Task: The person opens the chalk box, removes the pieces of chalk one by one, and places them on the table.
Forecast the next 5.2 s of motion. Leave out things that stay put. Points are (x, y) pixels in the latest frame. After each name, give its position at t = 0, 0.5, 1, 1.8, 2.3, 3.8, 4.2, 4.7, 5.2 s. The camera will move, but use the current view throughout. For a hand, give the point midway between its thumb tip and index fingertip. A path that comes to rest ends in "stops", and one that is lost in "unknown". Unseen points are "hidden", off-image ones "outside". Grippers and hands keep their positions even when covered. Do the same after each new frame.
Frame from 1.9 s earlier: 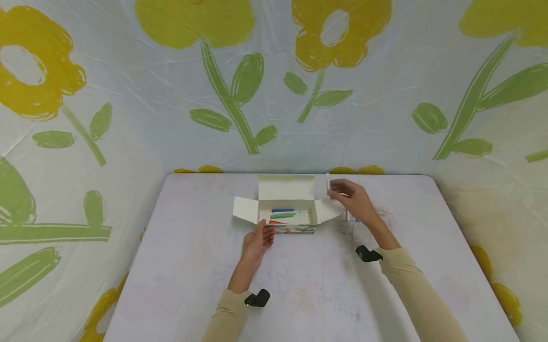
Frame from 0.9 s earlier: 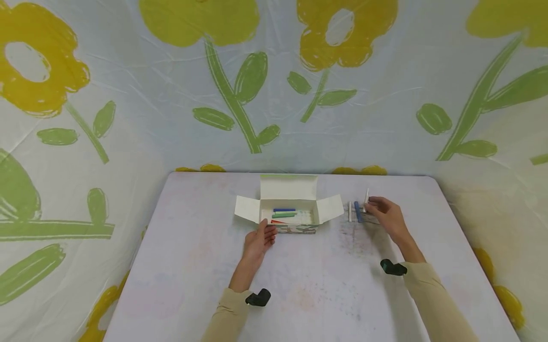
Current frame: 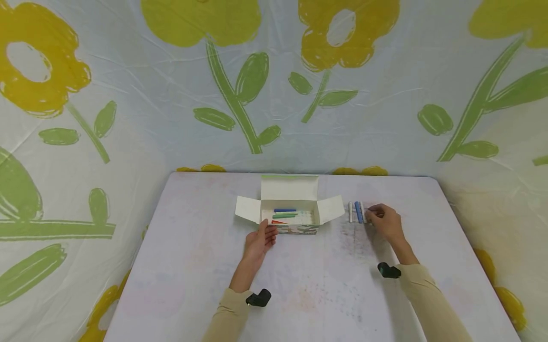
red chalk stick: hidden hidden hidden hidden hidden (283, 216) (291, 206) (311, 195) (331, 187)
right hand: (378, 211) (371, 198) (356, 187) (314, 198) (296, 215) (295, 219) (300, 210) (319, 197) (342, 188)

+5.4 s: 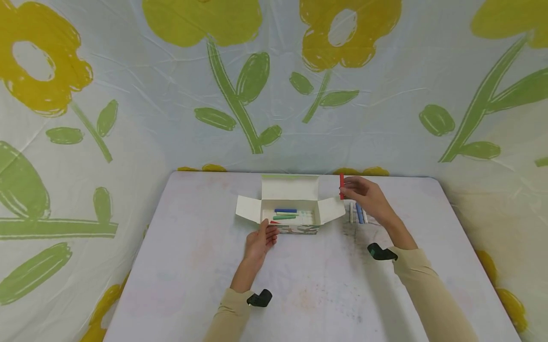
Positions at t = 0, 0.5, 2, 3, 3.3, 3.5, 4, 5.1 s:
red chalk stick: (342, 186) (363, 191) (370, 214) stops
right hand: (351, 187) (371, 191) (382, 210) (364, 187) (349, 187) (337, 188) (311, 200) (294, 223)

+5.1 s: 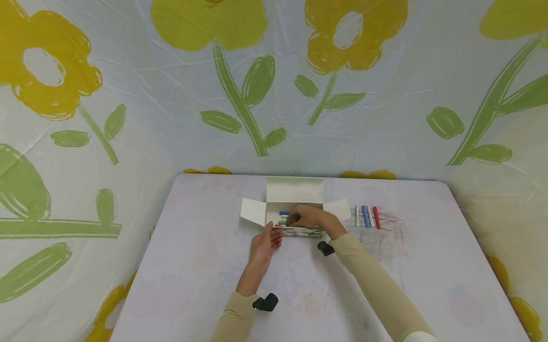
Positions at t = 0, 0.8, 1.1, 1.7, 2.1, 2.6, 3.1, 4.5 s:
red chalk stick: hidden (287, 218) (292, 211) (313, 196) (334, 186) (359, 187) (376, 201) (380, 217)
right hand: (299, 226) (301, 220) (306, 217) (325, 204) (344, 193) (369, 192) (385, 205) (393, 214)

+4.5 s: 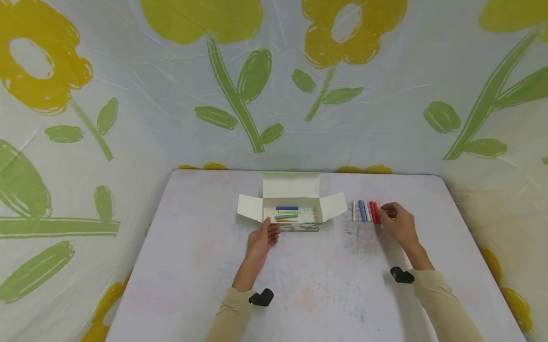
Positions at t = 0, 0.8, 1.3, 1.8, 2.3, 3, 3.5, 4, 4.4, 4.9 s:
orange chalk stick: (283, 220) (283, 220) (283, 220) (283, 220) (283, 220) hidden hidden (290, 212) (300, 202) (325, 192)
right hand: (390, 209) (370, 191) (338, 190) (310, 204) (300, 217) (297, 222) (298, 223) (301, 215) (310, 205) (335, 196)

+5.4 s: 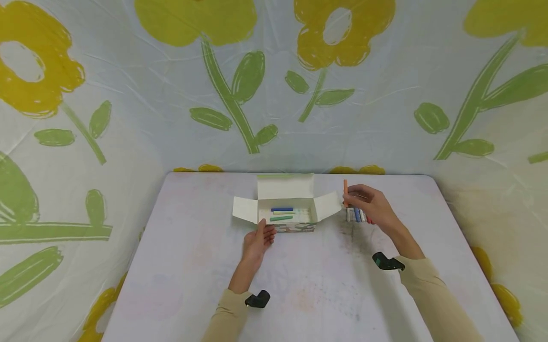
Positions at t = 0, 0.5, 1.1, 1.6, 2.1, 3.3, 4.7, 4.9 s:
orange chalk stick: (345, 193) (356, 212) (357, 230) (353, 232) stops
right hand: (355, 195) (366, 212) (367, 231) (364, 231) (365, 212) (319, 195) (295, 218) (295, 219)

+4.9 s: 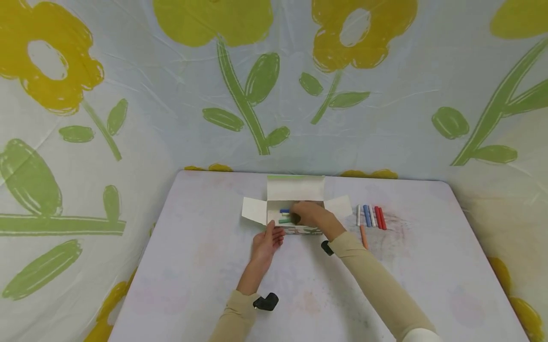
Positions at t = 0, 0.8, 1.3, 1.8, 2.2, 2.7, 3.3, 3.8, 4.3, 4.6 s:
black chalk stick: hidden (297, 208) (317, 199) (346, 196) (363, 204) (374, 225) (372, 240) stops
right hand: (305, 222) (310, 213) (327, 204) (355, 199) (373, 208) (384, 227) (381, 242) (383, 231) (382, 212) (377, 200)

